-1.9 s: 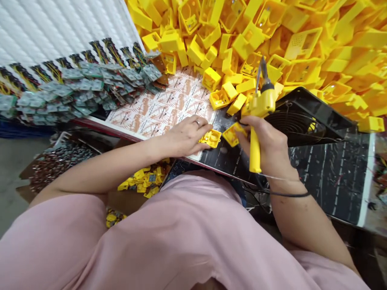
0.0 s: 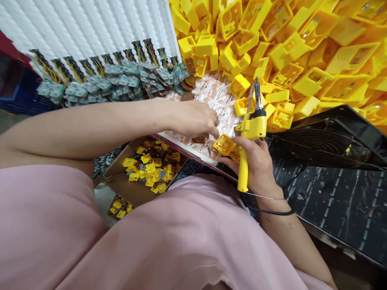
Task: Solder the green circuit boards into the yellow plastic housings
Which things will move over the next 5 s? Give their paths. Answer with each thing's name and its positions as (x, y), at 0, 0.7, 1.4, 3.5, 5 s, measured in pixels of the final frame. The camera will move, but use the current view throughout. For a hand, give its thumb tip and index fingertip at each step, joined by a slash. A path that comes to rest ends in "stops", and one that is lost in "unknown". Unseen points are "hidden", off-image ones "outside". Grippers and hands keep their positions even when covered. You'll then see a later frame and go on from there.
yellow soldering gun: (252, 128) (255, 151) (258, 175) hidden (272, 166)
left hand: (200, 131)/(206, 132) (213, 132)/(212, 136) (213, 141)/(211, 142) (216, 129)/(218, 130) (216, 134)/(213, 137)

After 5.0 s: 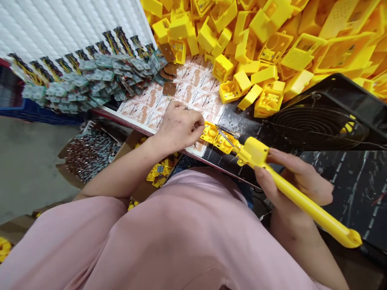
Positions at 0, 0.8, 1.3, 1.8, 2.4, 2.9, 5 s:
yellow soldering gun: (254, 153) (259, 152) (275, 142) (248, 123) (266, 143) (285, 171) (288, 154)
green wired circuit board: hidden hidden hidden (154, 61) (186, 119) (207, 119) hidden
left hand: (199, 124)/(199, 128) (199, 123)/(199, 126) (191, 109)/(194, 107) (166, 96)/(165, 103) (190, 126)/(194, 125) (206, 128)/(207, 128) (216, 124)/(216, 126)
right hand: (250, 165)/(269, 149) (251, 163)/(258, 163) (254, 166)/(277, 146) (224, 147)/(225, 138) (236, 159)/(241, 160) (272, 183)/(311, 173) (253, 174)/(262, 152)

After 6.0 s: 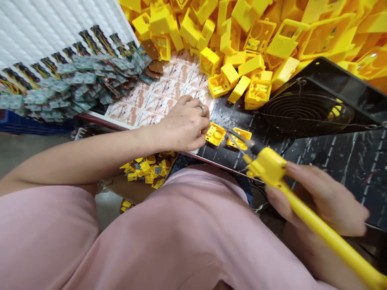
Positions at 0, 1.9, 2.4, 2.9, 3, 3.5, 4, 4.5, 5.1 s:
yellow soldering gun: (268, 167) hidden (265, 122) (261, 123) (261, 126) (259, 127) (249, 127) (226, 118) (248, 121)
small yellow plastic housing: (239, 139) (239, 139) (238, 139) (230, 139) (232, 140) (229, 141) (224, 143) stops
small yellow plastic housing: (218, 85) (218, 85) (218, 85) (220, 83) (215, 89) (206, 134) stops
green and brown wired circuit board: hidden hidden hidden hidden hidden hidden hidden outside (176, 127)
left hand: (203, 133)/(198, 133) (201, 132)/(208, 126) (191, 137)/(197, 124) (217, 97)/(216, 70) (214, 103)/(217, 83) (207, 143)/(217, 120) (164, 61)/(155, 53) outside (165, 106)/(174, 102)

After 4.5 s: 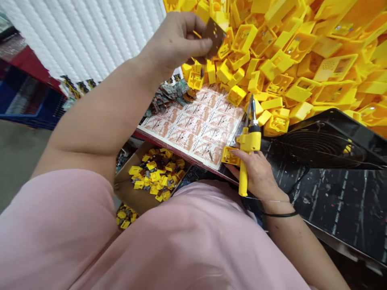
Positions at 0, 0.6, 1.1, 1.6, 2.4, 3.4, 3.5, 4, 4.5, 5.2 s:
yellow soldering gun: (250, 142) (273, 147) (278, 152) (253, 139) (289, 165) (290, 180) (279, 182) (262, 180) (279, 178) (278, 175)
small yellow plastic housing: (250, 164) (252, 164) (257, 166) stops
green and brown wired circuit board: (213, 37) (200, 143) stops
left hand: (211, 47)/(210, 45) (196, 125)/(201, 122) (204, 133)/(202, 134) (192, 121)/(196, 123) (198, 141)/(201, 139) (218, 151)/(217, 152) (217, 151)/(217, 152) (218, 150)/(217, 153) (217, 150)/(215, 152) (220, 145)/(219, 148)
right hand: (229, 163)/(230, 152) (236, 164)/(246, 154) (246, 167)/(254, 155) (231, 160)/(234, 149) (261, 173)/(267, 177) (291, 189)/(306, 173) (275, 193)/(294, 182) (259, 190)/(271, 199) (273, 187)/(283, 192) (271, 184)/(299, 174)

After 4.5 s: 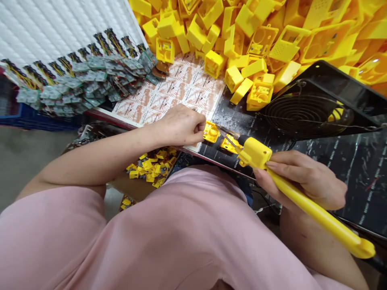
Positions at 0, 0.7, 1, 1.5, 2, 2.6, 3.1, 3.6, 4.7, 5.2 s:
yellow soldering gun: (255, 154) (253, 151) (245, 154) (242, 154) (272, 139) (263, 128) (245, 115) hidden (260, 162) (238, 161)
small yellow plastic housing: (231, 144) (231, 144) (231, 144) (231, 144) (231, 144) (231, 143) (214, 133) stops
left hand: (196, 132)/(196, 134) (198, 126)/(198, 130) (200, 125)/(200, 128) (201, 126)/(202, 128) (202, 128)/(202, 128) (143, 46)/(131, 49) (170, 20)/(156, 37) (201, 124)/(202, 125) (202, 131)/(200, 133) (203, 131)/(199, 133)
right hand: (248, 164)/(257, 169) (248, 162)/(272, 148) (238, 166)/(253, 163) (240, 164)/(248, 169) (244, 161)/(249, 146) (234, 152)/(239, 141) (215, 143)/(220, 128) unknown

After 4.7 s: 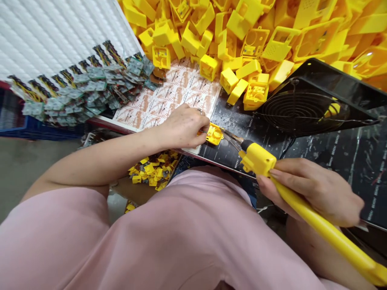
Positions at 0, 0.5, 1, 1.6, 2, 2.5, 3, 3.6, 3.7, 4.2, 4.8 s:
yellow soldering gun: (258, 160) (236, 160) (254, 158) (259, 153) (258, 154) (239, 154) (257, 156) (266, 148) (275, 148) (262, 145) (273, 142)
small yellow plastic housing: (161, 57) (161, 57) (161, 57) (161, 57) (161, 57) (161, 57) (161, 57) (161, 57) (161, 57) (160, 59) (199, 120)
left hand: (200, 133)/(198, 135) (201, 133)/(197, 135) (201, 133)/(198, 134) (198, 133)/(196, 132) (201, 127)/(199, 129) (203, 128)/(200, 130) (202, 127)/(200, 129) (198, 105)/(200, 104) (204, 126)/(208, 105) (163, 71)/(154, 66) (203, 126)/(206, 108)
right hand: (254, 174)/(257, 180) (238, 175)/(243, 180) (252, 171)/(255, 171) (255, 164)/(279, 146) (254, 164)/(273, 150) (236, 164)/(246, 171) (254, 168)/(261, 165) (265, 159)/(277, 149) (273, 160)/(289, 149) (260, 155)/(274, 146) (262, 156)/(289, 143)

